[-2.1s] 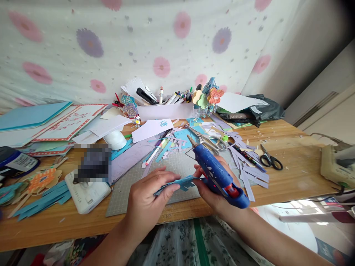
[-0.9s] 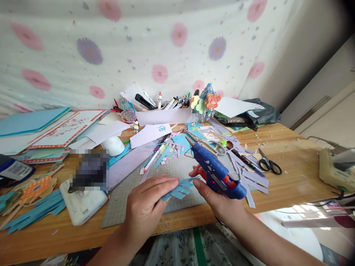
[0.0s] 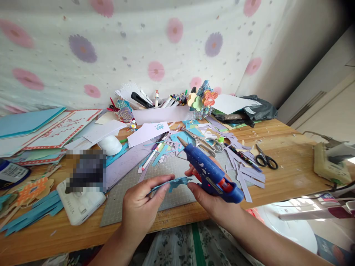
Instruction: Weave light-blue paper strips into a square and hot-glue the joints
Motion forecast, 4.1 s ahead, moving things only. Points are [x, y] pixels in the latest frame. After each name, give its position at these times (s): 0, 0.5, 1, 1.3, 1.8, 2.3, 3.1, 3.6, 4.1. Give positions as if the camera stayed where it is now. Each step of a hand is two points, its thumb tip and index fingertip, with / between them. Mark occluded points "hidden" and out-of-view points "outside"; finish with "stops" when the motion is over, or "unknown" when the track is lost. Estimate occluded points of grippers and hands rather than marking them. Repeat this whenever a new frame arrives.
blue hot glue gun: [210, 171] [209, 171] [236, 186] [218, 201] [211, 196] [209, 194] [216, 164] [211, 169] [211, 170]
woven light-blue paper square: [175, 183] [172, 188] [163, 179] [161, 180] [161, 182] [160, 182] [174, 192] [173, 187] [171, 188]
left hand: [167, 184]/[169, 177] [163, 189]/[173, 187] [152, 183]/[153, 181] [153, 184]/[154, 183] [158, 186]/[160, 186] [157, 187]/[161, 187] [165, 193]/[165, 193] [169, 189]/[168, 177] [169, 189]/[170, 185]
right hand: [192, 184]/[193, 174] [190, 183]/[191, 177] [212, 196]/[209, 187] [208, 215]/[206, 212] [205, 209]/[208, 209] [204, 208]/[214, 209] [194, 182]/[198, 167] [192, 182]/[192, 174] [192, 182]/[192, 174]

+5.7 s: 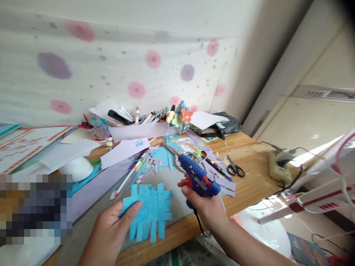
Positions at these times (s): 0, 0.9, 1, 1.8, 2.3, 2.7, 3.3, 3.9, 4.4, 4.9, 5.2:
blue hot glue gun: [197, 174] [246, 150] stops
woven light-blue paper square: [149, 211] [155, 188] [158, 192] [152, 169] [147, 170] [151, 169] [157, 164] [151, 175] [154, 180] stops
left hand: [143, 204]/[144, 201] [142, 181]/[147, 182] [144, 185]/[148, 186] [133, 169]/[128, 177] [146, 172]/[148, 168] [143, 172]/[143, 178] [127, 164]/[131, 172] [138, 168]/[136, 171] [98, 156]/[99, 160] [126, 163]/[126, 163] [127, 164]/[126, 164]

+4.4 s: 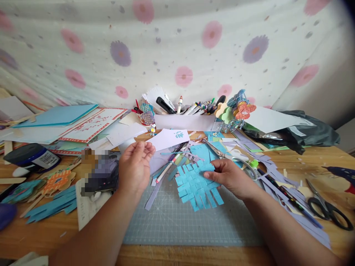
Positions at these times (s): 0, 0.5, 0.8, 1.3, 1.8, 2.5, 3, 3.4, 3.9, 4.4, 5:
left hand: [146, 143]/[145, 146] [171, 156]/[170, 155] [172, 157]/[170, 156] [172, 158]/[167, 157] [173, 160]/[169, 157] [174, 162]/[171, 157] [174, 161]/[171, 159] [172, 158]/[169, 156] [174, 161]/[170, 156] [174, 161]/[169, 159] [173, 161]/[165, 160]
right hand: [202, 175]/[209, 180] [204, 173]/[212, 179] [205, 172]/[211, 178] [205, 173]/[211, 178] [205, 172]/[210, 177] [207, 169]/[212, 175] stops

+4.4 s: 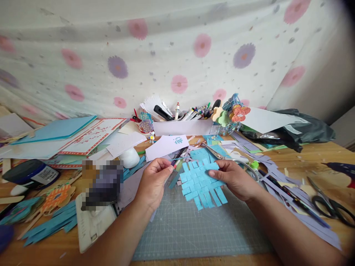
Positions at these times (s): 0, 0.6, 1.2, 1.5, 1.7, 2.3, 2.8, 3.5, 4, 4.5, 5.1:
woven light-blue paper square: [202, 183] [201, 183] [201, 184] [201, 183] [201, 184] [200, 185] [200, 184] [201, 185] [200, 183] [196, 172] [197, 174]
left hand: [175, 167]/[170, 165] [174, 167]/[166, 166] [173, 165]/[167, 166] [173, 165]/[167, 166] [172, 164]/[167, 164] [176, 166]/[170, 163] [172, 162]/[169, 161] [174, 169]/[168, 163] [172, 163]/[170, 161] [184, 170]/[185, 173] [189, 174]/[188, 171]
right hand: [209, 173]/[213, 179] [208, 173]/[211, 178] [208, 174]/[211, 178] [208, 173]/[213, 178] [208, 173]/[212, 178] [207, 174]/[211, 179] [208, 174]/[211, 178] [208, 174]/[211, 179] [207, 173]/[210, 177] [209, 165]/[213, 173] [209, 171]/[216, 178]

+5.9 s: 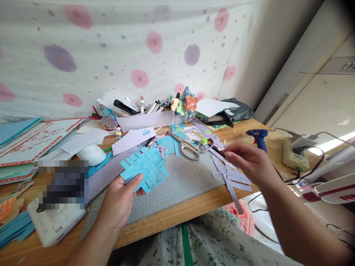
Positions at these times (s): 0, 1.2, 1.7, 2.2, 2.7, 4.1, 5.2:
woven light-blue paper square: [144, 168] [168, 181] [169, 180] [172, 182] [169, 179] hidden [164, 175]
left hand: [145, 173]/[143, 170] [143, 192]/[145, 182] [147, 189]/[156, 187] [162, 201]/[170, 182] [160, 189]/[162, 176] unknown
right hand: [222, 157]/[222, 158] [178, 176]/[178, 159] [192, 166]/[187, 162] [191, 150]/[191, 147] [186, 164]/[185, 160] [156, 186]/[157, 153] [172, 166]/[173, 157]

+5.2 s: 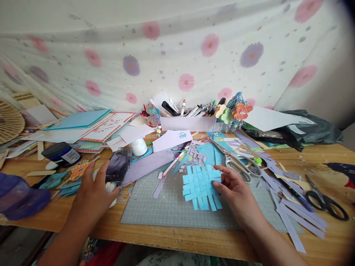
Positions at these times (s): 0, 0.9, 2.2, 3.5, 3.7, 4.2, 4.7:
woven light-blue paper square: [202, 186] [199, 187] [193, 178] [180, 151] [178, 149] [168, 144] [166, 142]
large silver scissors: [234, 163] [234, 163] [234, 163] [289, 174] [288, 173] [302, 179] [302, 179]
long lavender paper sheet: [146, 164] [163, 157] [164, 137] stops
left hand: [115, 181]/[109, 162] [154, 166]/[152, 156] [189, 174]/[188, 176] [176, 149]/[171, 149] [174, 148]/[172, 146] [164, 143]/[161, 140] [162, 143]/[159, 141]
right hand: [213, 180]/[213, 168] [210, 181]/[210, 170] [217, 174]/[216, 164] [300, 182]/[301, 173] [299, 182]/[301, 174] [222, 154]/[226, 145] [227, 145]/[228, 137]

